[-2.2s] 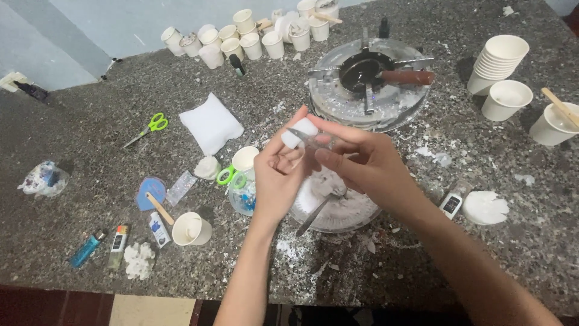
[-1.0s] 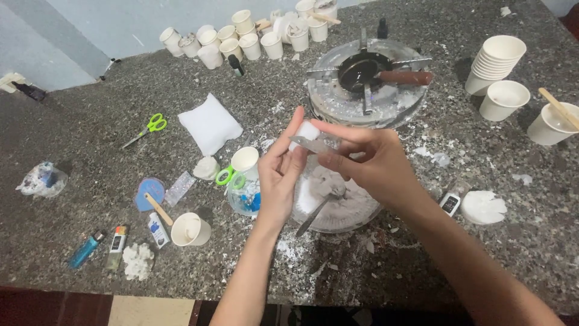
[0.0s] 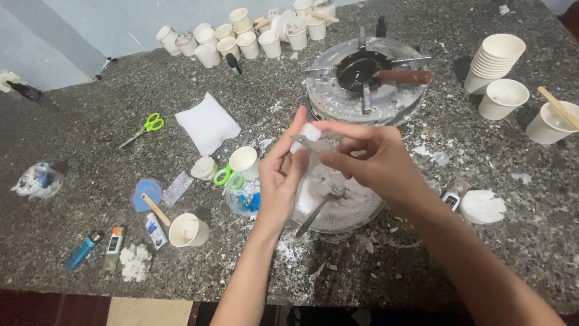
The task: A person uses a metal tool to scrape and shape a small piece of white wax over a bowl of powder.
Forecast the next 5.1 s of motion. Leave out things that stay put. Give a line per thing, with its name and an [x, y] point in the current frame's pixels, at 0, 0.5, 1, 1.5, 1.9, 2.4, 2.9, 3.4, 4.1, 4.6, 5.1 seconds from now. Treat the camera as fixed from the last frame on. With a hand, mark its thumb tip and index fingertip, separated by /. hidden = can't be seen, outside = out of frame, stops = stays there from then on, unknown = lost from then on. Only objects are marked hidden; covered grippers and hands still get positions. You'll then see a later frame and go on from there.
small white heart-shaped wax piece: [307, 136] [304, 138] [305, 144] [288, 134] [279, 130] [294, 131] [301, 140] [295, 140] [292, 153] [291, 156] [287, 148]
metal knife with orange handle: [318, 147] [318, 149] [321, 142] [318, 139] [322, 131] [314, 142] [311, 151] [309, 153] [310, 161] [309, 161] [315, 144]
left hand: [308, 145]/[298, 108] [308, 149]/[295, 112] [316, 149]/[310, 114] [271, 137]/[289, 107] [258, 127]/[293, 119] [278, 132]/[298, 121] [286, 148]/[292, 106] [282, 154]/[290, 110] [298, 158]/[304, 130] [297, 160]/[306, 132] [292, 151]/[296, 116]
right hand: [319, 158]/[313, 124] [317, 162]/[313, 124] [320, 155]/[316, 128] [317, 158]/[310, 124] [326, 143]/[317, 123] [312, 158]/[309, 123] [313, 162]/[304, 125] [306, 165]/[295, 127] [309, 170]/[297, 141] [310, 173]/[298, 146] [310, 156]/[300, 121]

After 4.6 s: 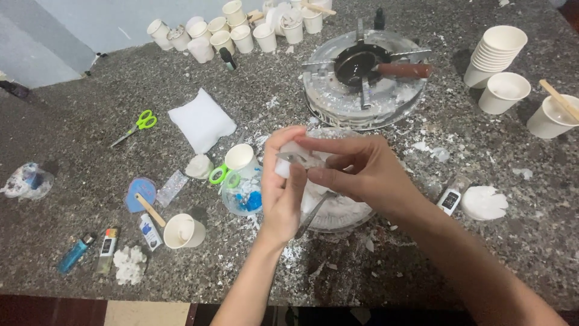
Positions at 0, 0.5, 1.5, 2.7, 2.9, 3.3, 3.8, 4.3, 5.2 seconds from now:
small white heart-shaped wax piece: [289, 157] [285, 148] [280, 130] [291, 138] [290, 135] [293, 139] [297, 138] [306, 128] [306, 135]
metal knife with orange handle: [308, 161] [314, 143] [323, 137] [320, 138] [319, 142] [320, 140] [335, 136] [338, 127] [328, 154]
left hand: [295, 161]/[305, 131] [290, 152]/[294, 114] [259, 131]/[282, 105] [302, 141]/[298, 107] [301, 140]/[294, 112] [307, 145]/[293, 110] [282, 138]/[307, 120] [304, 139]/[303, 109] [314, 159]/[298, 120]
right hand: [309, 174]/[296, 146] [309, 156]/[298, 119] [322, 147]/[315, 107] [317, 151]/[305, 124] [315, 155]/[302, 119] [317, 151]/[301, 127] [317, 154]/[324, 152] [319, 140]/[320, 131] [325, 167]/[309, 118]

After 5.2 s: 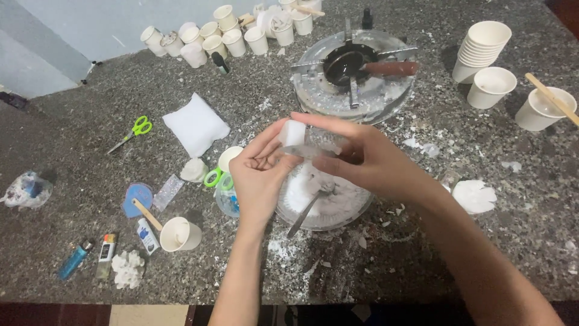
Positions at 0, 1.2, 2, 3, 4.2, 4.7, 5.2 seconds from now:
small white heart-shaped wax piece: [293, 134] [295, 136] [294, 138] [295, 142] [291, 135] [300, 144] [283, 132]
metal knife with orange handle: [312, 152] [311, 149] [310, 149] [311, 149] [315, 145] [324, 136] [338, 114]
left hand: [302, 157]/[285, 120] [298, 152]/[289, 123] [299, 157]/[289, 123] [300, 164]/[290, 124] [301, 150]/[289, 114] [309, 157]/[297, 120] [268, 138]/[298, 128]
right hand: [309, 165]/[294, 118] [308, 160]/[295, 123] [309, 162]/[295, 126] [311, 162]/[295, 129] [312, 158]/[294, 121] [320, 149]/[302, 127] [336, 127]/[324, 89]

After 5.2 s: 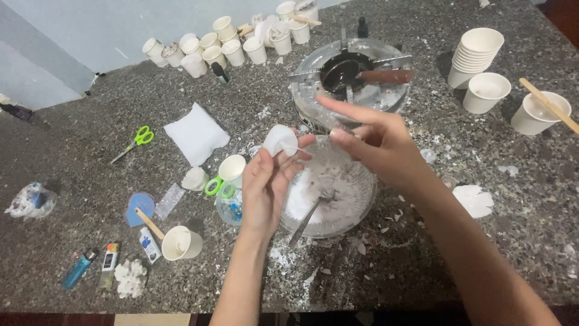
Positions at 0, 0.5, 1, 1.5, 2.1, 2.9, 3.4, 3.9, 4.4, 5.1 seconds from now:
small white heart-shaped wax piece: [280, 141] [289, 141] [291, 143] [292, 146] [291, 146] [297, 150] [298, 154] [291, 144] [293, 148] [295, 150]
metal knife with orange handle: [333, 123] [313, 148] [309, 151] [310, 150] [308, 158] [312, 156] [315, 149] [311, 156] stops
left hand: [265, 148]/[295, 137] [281, 153]/[297, 145] [293, 158]/[300, 126] [299, 161]/[291, 123] [297, 159]/[285, 125] [304, 161]/[290, 128] [306, 161]/[292, 127] [301, 159]/[280, 129] [303, 165]/[284, 132] [302, 162]/[287, 132]
right hand: [331, 136]/[319, 99] [310, 161]/[296, 130] [303, 162]/[290, 126] [305, 164]/[291, 131] [302, 169]/[285, 130] [309, 169]/[291, 141] [313, 160]/[295, 138] [303, 168]/[293, 119] [305, 171]/[289, 133] [306, 171]/[294, 137]

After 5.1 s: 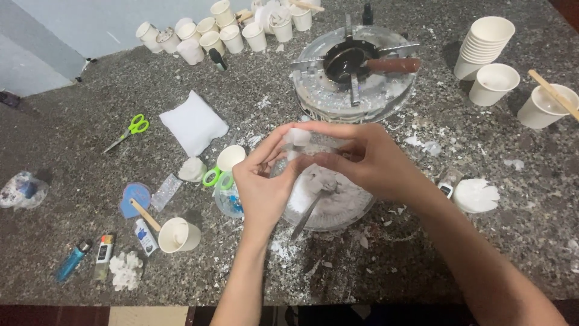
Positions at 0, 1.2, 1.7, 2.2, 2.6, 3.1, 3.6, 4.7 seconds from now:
small white heart-shaped wax piece: [298, 140] [301, 157] [305, 132] [301, 138] [302, 137] [302, 137] [300, 136] [282, 132]
metal knife with orange handle: [314, 150] [327, 147] [355, 150] [347, 153] [347, 149] [345, 147] [342, 146] [348, 161]
left hand: [305, 153]/[289, 121] [295, 150]/[298, 140] [296, 151]/[291, 122] [294, 142]/[298, 121] [294, 144]/[297, 121] [293, 145]/[296, 118] [298, 147]/[293, 130] [285, 143]/[275, 113]
right hand: [310, 162]/[297, 128] [307, 168]/[309, 169] [326, 140]/[315, 149] [311, 155]/[301, 145] [321, 142]/[309, 152] [318, 141]/[311, 164] [318, 140]/[315, 166] [324, 126]/[301, 163]

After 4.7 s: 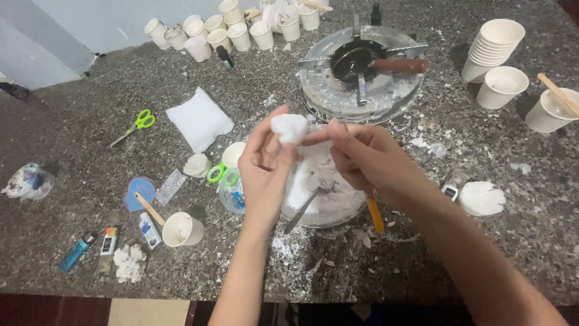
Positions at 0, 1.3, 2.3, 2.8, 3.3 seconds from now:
small white heart-shaped wax piece: [289, 128] [260, 119] [276, 127] [277, 125] [281, 127]
metal knife with orange handle: [355, 158] [373, 102] [303, 133] [300, 148] [299, 147]
left hand: [292, 138]/[282, 109] [266, 128]/[256, 104] [300, 145]/[271, 108] [296, 139]/[272, 106] [300, 146]/[276, 112]
right hand: [332, 122]/[307, 159] [350, 76]/[297, 91] [309, 144]/[302, 111] [306, 161]/[292, 115] [309, 161]/[293, 117]

